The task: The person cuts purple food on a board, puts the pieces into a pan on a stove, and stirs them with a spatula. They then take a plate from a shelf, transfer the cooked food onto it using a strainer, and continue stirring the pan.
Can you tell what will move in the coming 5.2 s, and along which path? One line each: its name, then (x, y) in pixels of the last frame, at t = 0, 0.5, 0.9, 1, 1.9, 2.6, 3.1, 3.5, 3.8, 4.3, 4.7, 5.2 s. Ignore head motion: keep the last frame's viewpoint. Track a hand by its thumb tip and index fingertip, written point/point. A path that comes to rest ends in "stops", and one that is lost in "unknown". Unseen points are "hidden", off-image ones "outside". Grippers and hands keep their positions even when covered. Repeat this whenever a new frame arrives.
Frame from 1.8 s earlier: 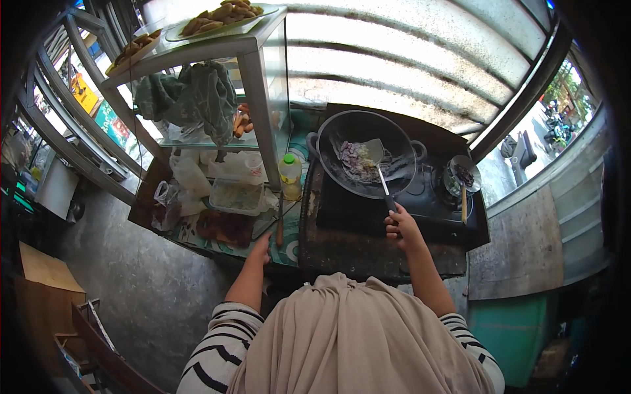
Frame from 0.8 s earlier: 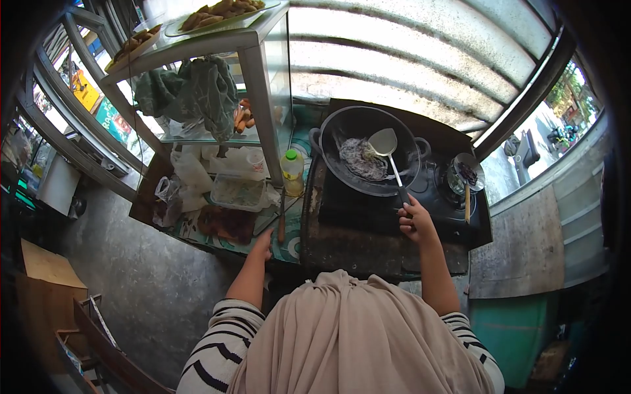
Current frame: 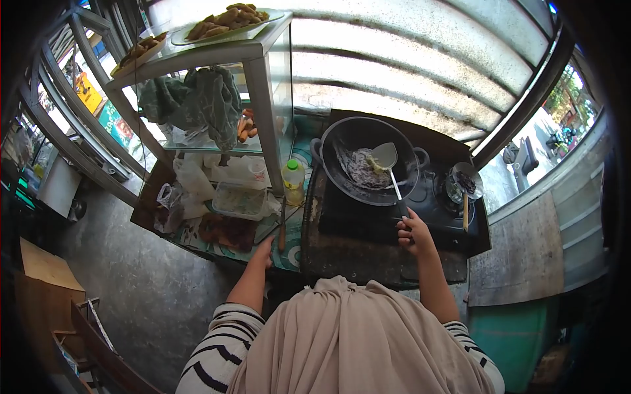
pink plate: hidden hidden hidden hidden (142, 67) (142, 67) (131, 72) (132, 71) (128, 71) (132, 65) (126, 71) (91, 116)
yellow plate of fried snacks: (140, 54) (140, 54) (140, 54) (140, 54) (140, 54) (140, 54) (136, 57) (132, 58) (139, 55) (131, 52) (126, 59) (139, 57)
left hand: (275, 233)/(275, 238) (274, 236)/(274, 240) (275, 237)/(272, 241) (276, 239)/(274, 241) (106, 101)/(112, 97) (106, 73)/(120, 77) (108, 79)/(123, 79) (106, 78)/(120, 80) (105, 77)/(120, 78) (104, 77)/(120, 77) (96, 81)/(112, 76) (68, 141)/(81, 128)
right hand: (403, 218)/(402, 206) (401, 223)/(404, 201) (395, 227)/(400, 205) (395, 229)/(400, 206) (179, 117)/(176, 112) (122, 42)/(123, 40) (114, 73)/(118, 70) (108, 73)/(112, 69) (113, 78)/(119, 71) (99, 69)/(105, 60) (102, 79)/(101, 71) (112, 79)/(111, 72)

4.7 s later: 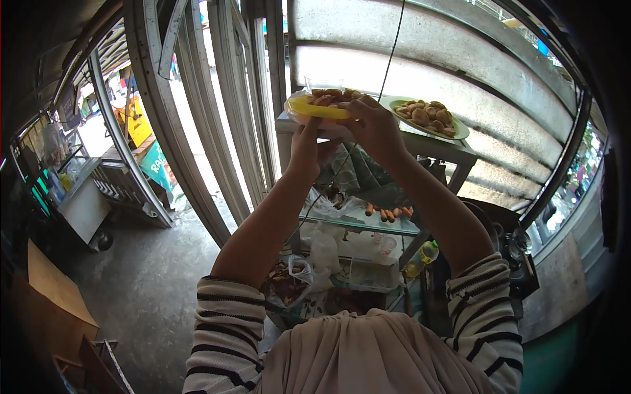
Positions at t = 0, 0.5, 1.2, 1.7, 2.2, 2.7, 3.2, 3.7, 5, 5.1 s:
pink plate: (317, 117) (261, 154) (318, 236) (421, 263) (499, 264) (494, 266) (501, 252) (499, 251) (497, 262) (497, 264)
yellow plate of fried snacks: (327, 103) (340, 110) (342, 105) stops
metal strainer with wooden handle: (522, 244) (522, 244) (522, 244) (522, 244) (522, 244) (526, 236) (506, 227) (507, 219) (531, 228) (532, 238)
dark purple food pieces: (522, 242) (522, 242) (522, 242) (522, 242) (522, 242) (526, 234) (505, 228) (490, 255) (487, 265) (487, 267)
left hand: (315, 114)/(323, 117) (247, 179)/(258, 167) (304, 266)/(312, 247) (412, 269)/(412, 256) (507, 270)/(500, 264) (504, 271)/(497, 266) (512, 258)/(503, 253) (506, 260)/(500, 254) (501, 265)/(497, 262) (501, 268)/(497, 266)
right hand: (345, 120)/(347, 108) (351, 127)/(353, 118) (410, 216)/(409, 204) (528, 272)/(531, 267) (540, 266)/(543, 266) (533, 263)/(531, 265) (547, 274)/(542, 268) (551, 275)/(551, 263) (546, 275)/(542, 272) (542, 273)/(540, 273)

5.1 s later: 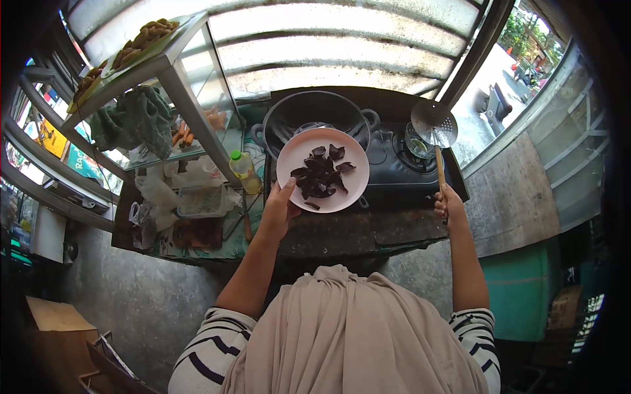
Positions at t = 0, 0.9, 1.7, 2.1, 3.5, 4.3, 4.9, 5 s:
pink plate: (322, 170) (305, 185) (337, 185) (260, 188) (76, 155) (138, 191) (185, 201) (191, 201)
dark purple food pieces: (321, 174) (305, 188) (334, 189) (265, 190) (85, 155) (141, 193) (188, 204) (193, 203)
left hand: (293, 182)/(296, 176) (277, 198)/(282, 190) (312, 195)/(316, 192) (240, 205)/(246, 202) (59, 159)/(72, 150) (122, 197)/(132, 196) (170, 208)/(170, 202) (175, 208)/(172, 202)
right hand: (444, 185)/(440, 183) (434, 170)/(427, 175) (345, 222)/(346, 217) (272, 220)/(274, 214) (205, 199)/(203, 195) (210, 210)/(209, 206) (215, 215)/(214, 211) (215, 216)/(214, 212)

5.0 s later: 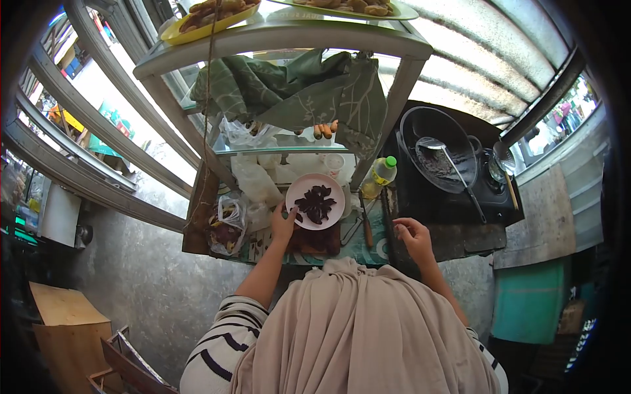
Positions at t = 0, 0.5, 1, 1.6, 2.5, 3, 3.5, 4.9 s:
metal spatula with black handle: (458, 172) (458, 172) (458, 172) (458, 172) (464, 169) (471, 174) (466, 194) (462, 200)
pink plate: (315, 202) (321, 203) (319, 199) (320, 200) (327, 203) (424, 194) (440, 190) (443, 190)
dark purple food pieces: (315, 204) (320, 206) (318, 202) (319, 202) (326, 206) (423, 196) (437, 192) (439, 202)
left hand: (295, 209)/(286, 200) (292, 203)/(290, 197) (291, 199)/(290, 194) (290, 225)/(290, 222) (317, 227)/(313, 224) (406, 215)/(401, 208) (423, 204)/(417, 195) (430, 202)/(424, 197)
right hand: (400, 227)/(396, 223) (395, 236)/(390, 232) (401, 252)/(396, 249) (477, 208)/(484, 193) (487, 206)/(480, 206) (507, 219)/(504, 228) (517, 225)/(519, 229) (518, 224)/(522, 225)

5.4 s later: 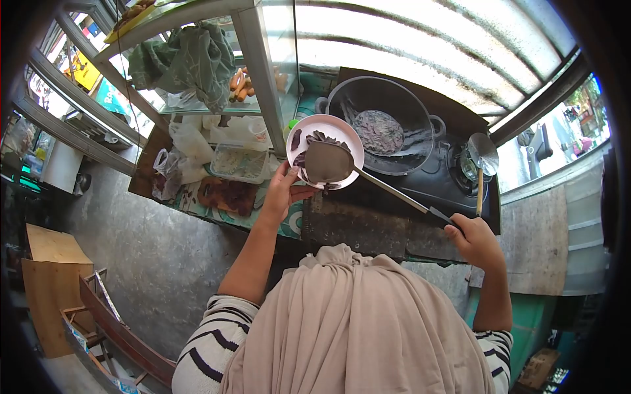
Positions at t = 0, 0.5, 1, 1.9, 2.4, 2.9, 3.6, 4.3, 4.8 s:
metal spatula with black handle: (380, 184) (385, 180) (406, 144) (406, 141) (424, 146) (429, 142) (402, 151) (431, 147) (403, 154)
pink plate: (324, 152) (324, 151) (309, 159) (233, 163) (232, 165) (233, 158) (235, 153) stops
dark purple food pieces: (317, 151) (313, 152) (307, 163) (234, 164) (233, 161) (234, 152) (236, 146) stops
left hand: (296, 168)/(300, 159) (294, 169)/(299, 160) (276, 178)/(284, 172) (218, 178)/(230, 178) (217, 181)/(226, 179) (220, 177)/(226, 175) (236, 204)/(239, 204) (247, 205)/(249, 203) (275, 181)/(277, 181)
right hand: (448, 226)/(459, 232) (456, 221)/(467, 225) (460, 205)/(463, 210) (434, 197)/(432, 204) (443, 191)/(446, 188) (443, 187)/(446, 174) (430, 197)/(429, 182) (444, 195)/(448, 178) (410, 205)/(419, 190)

